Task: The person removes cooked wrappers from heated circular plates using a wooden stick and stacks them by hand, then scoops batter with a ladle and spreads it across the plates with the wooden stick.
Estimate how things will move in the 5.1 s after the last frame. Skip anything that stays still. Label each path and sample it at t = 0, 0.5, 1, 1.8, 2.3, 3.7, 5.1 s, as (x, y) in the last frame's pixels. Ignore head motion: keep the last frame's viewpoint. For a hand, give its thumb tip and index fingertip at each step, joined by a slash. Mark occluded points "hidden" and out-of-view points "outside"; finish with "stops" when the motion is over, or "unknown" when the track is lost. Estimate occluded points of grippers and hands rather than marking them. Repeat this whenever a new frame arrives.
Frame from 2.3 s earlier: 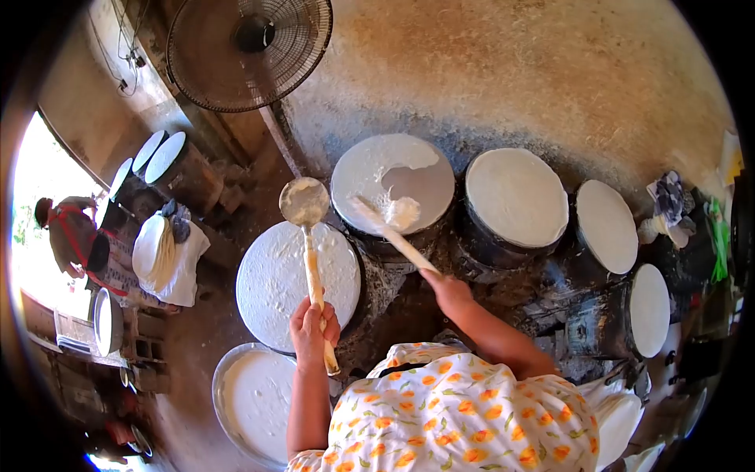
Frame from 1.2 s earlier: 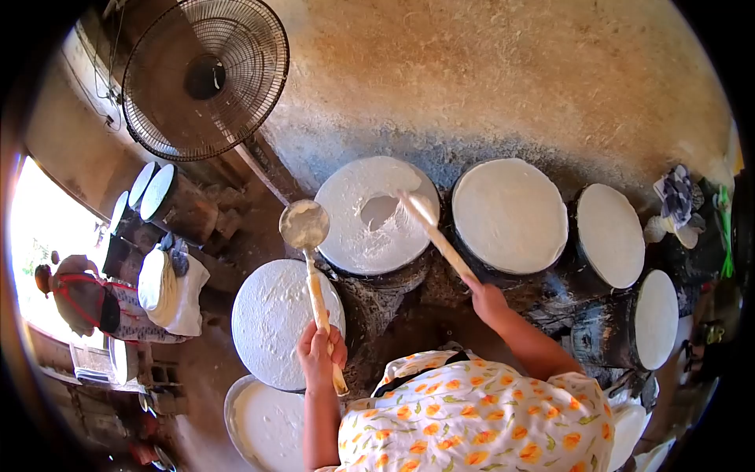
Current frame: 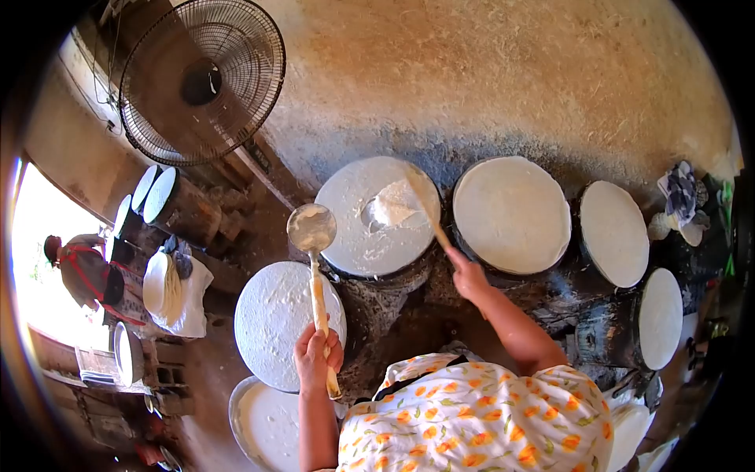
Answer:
metal ladle with wooden handle: (316, 287) (329, 288) (325, 267) (325, 302) (207, 372) (327, 437) hidden
long flat wooden stick: (439, 232) (387, 239) (395, 246) (364, 235) (399, 285) (454, 306) (594, 348)
thin round white wrapper: (512, 216) (512, 216) (512, 216) (512, 216) (512, 216) (512, 216) (562, 198)
left hand: (320, 332)/(330, 320) (331, 321)/(341, 330) (328, 291)/(337, 299) (321, 335)/(338, 324) (228, 425)/(236, 395) (318, 439)/(324, 433) (550, 214)/(549, 215)
right hand: (458, 271)/(447, 246) (426, 286)/(411, 264) (448, 277)/(426, 263) (446, 289)/(424, 268) (456, 320)/(438, 305) (513, 330)/(498, 323) (571, 411)/(584, 389)

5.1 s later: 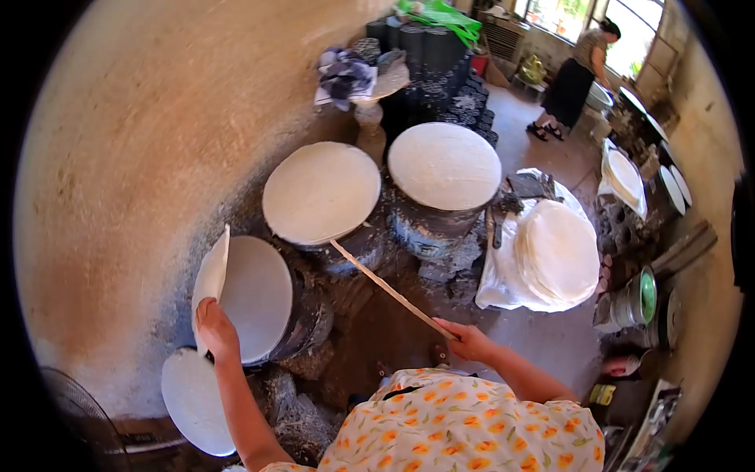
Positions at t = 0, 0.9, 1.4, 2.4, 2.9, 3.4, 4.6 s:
long flat wooden stick: (395, 294) (598, 335) (566, 269) (302, 457) outside outside outside
thin round white wrapper: (211, 283) (581, 238) (559, 248) stops
left hand: (217, 308)/(218, 308) (542, 224)/(543, 227) (483, 268)/(478, 265) outside outside outside outside
right hand: (451, 345)/(437, 320) (572, 374)/(586, 360) (561, 328)/(567, 307) (376, 432)/(353, 441) outside outside outside

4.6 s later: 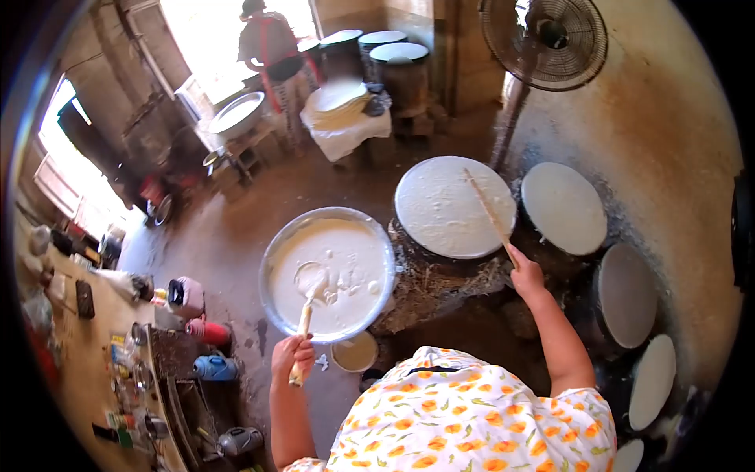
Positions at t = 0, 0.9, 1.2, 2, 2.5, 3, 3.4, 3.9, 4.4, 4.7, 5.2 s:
metal ladle with wooden handle: (306, 316) (260, 284) (306, 253) (660, 273) (650, 283) (675, 247) (647, 256) (647, 237) (638, 236) (635, 238) (643, 232)
long flat wooden stick: (493, 218) (481, 226) (448, 245) (652, 313) (639, 345) (641, 341) (645, 302) (642, 294) (643, 298) (631, 299) (638, 304)
left hand: (298, 335)/(309, 335) (262, 322)/(268, 317) (301, 281)/(302, 284) (644, 292)/(644, 295) (632, 283)/(642, 275) (660, 260)/(664, 256) (634, 265)/(635, 269) (632, 245)/(634, 249) (625, 248)/(622, 254) (621, 251)/(619, 256) (631, 245)/(633, 249)
right hand: (517, 269)/(511, 244) (514, 292)/(505, 266) (488, 314)/(478, 291) (625, 371)/(642, 350) (607, 396)/(623, 381) (608, 389)/(624, 375) (628, 335)/(636, 323) (627, 330)/(635, 315) (630, 336)/(636, 323) (624, 351)/(629, 334) (636, 345)/(639, 328)

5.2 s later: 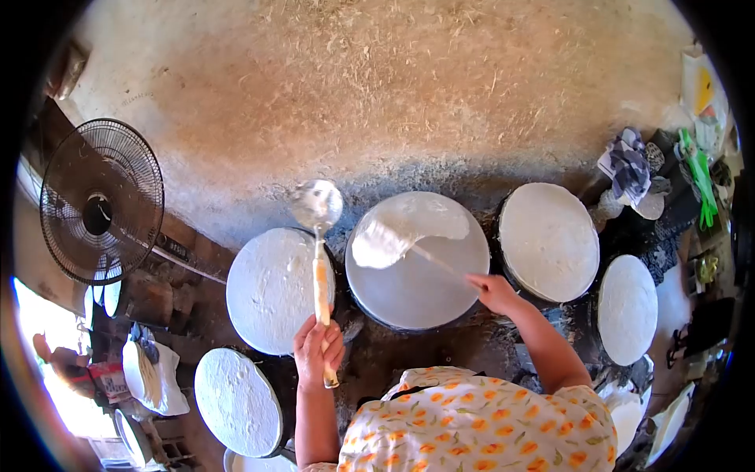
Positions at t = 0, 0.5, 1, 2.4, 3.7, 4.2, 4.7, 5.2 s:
metal ladle with wooden handle: (321, 271) (338, 285) (341, 298) (316, 363) (349, 333) (346, 333) (350, 330) (368, 333)
long flat wooden stick: (434, 260) (416, 263) (433, 291) (460, 328) (472, 294) (454, 241) (486, 248) (478, 271)
left hand: (320, 323)/(332, 308) (344, 332)/(351, 318) (352, 343)/(356, 328) (319, 400)/(326, 403) (351, 374)/(357, 378) (354, 376)/(360, 367) (356, 380)/(362, 366) (367, 380)/(373, 387)
right hand: (482, 291)/(465, 272) (475, 282)/(451, 273) (505, 289)/(479, 289) (494, 390)/(481, 371) (498, 340)/(490, 325) (488, 286)/(480, 270) (509, 306)/(503, 281) (499, 316)/(492, 293)

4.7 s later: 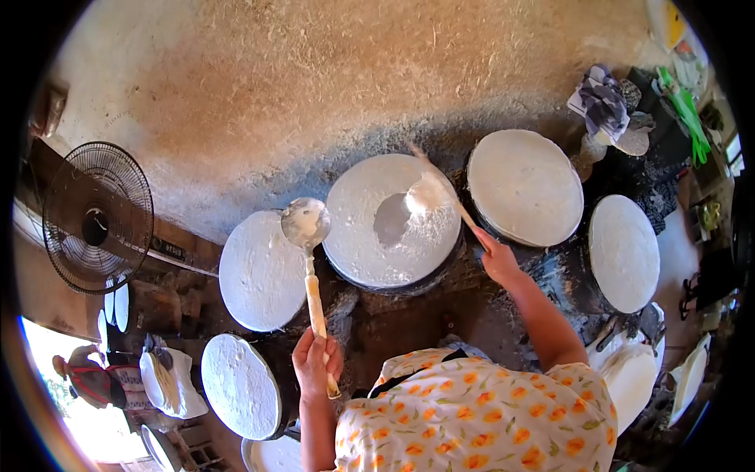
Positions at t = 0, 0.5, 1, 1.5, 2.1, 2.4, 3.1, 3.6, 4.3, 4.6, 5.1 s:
metal ladle with wooden handle: (311, 286) (329, 287) (334, 291) (346, 298) (334, 315) (278, 321) outside (310, 457) hidden hidden hidden
long flat wooden stick: (452, 197) (446, 221) (431, 219) (436, 260) (413, 219) (398, 271) (294, 298) (290, 332) (549, 232) (548, 198) (537, 222)
left hand: (321, 336)/(328, 322) (333, 335)/(340, 343) (338, 331)/(342, 341) (347, 330)/(350, 337) (317, 361)/(339, 349) (277, 384)/(294, 360) outside (308, 454)/(313, 451) (368, 374)/(368, 379) (393, 373)/(395, 373) (393, 353)/(395, 352)
right hand: (486, 255)/(475, 229) (477, 266)/(464, 242) (462, 254)/(448, 233) (472, 308)/(461, 282) (462, 291)/(450, 265) (457, 323)/(439, 300) (354, 308)/(327, 302) (351, 354)/(322, 344) (558, 294)/(563, 268) (566, 248)/(560, 227) (556, 279)/(549, 250)

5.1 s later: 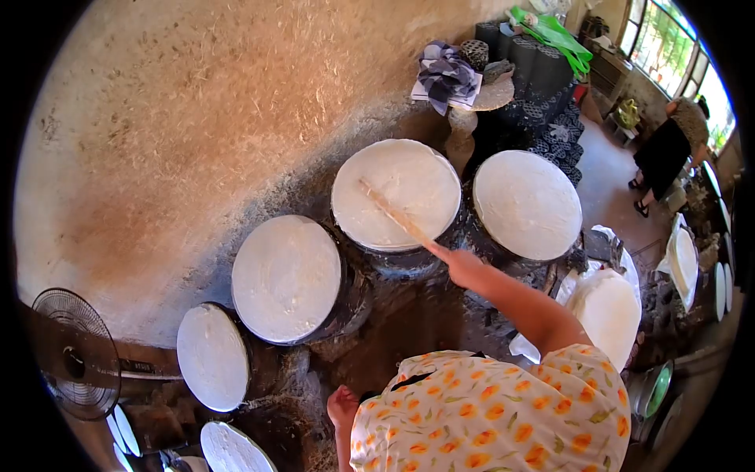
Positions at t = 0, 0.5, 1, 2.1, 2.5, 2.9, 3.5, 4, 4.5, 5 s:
long flat wooden stick: (407, 224) (430, 228) (416, 202) (410, 242) (416, 255) (498, 260) (481, 276) (479, 277) (504, 263) (601, 354)
thin round white wrapper: (396, 195) (396, 195) (396, 195) (396, 195) (396, 195) (396, 195) (395, 193) (379, 185) (373, 165) (559, 271)
left hand: (339, 390)/(340, 389) (325, 366)/(328, 365) (327, 384)/(330, 383) (336, 380)/(341, 376) (343, 360)/(348, 357) (381, 321)/(386, 317) (415, 261)/(403, 240) (391, 213)/(390, 213) (371, 154)/(373, 158) (619, 266)/(618, 263)
right hand: (452, 266)/(432, 244) (459, 282)/(451, 255) (448, 249)/(434, 225) (446, 289)/(436, 266) (457, 302)/(442, 278) (514, 316)/(513, 285) (521, 333)/(511, 310) (512, 344)/(508, 319) (515, 336)/(519, 310) (567, 395)/(584, 382)

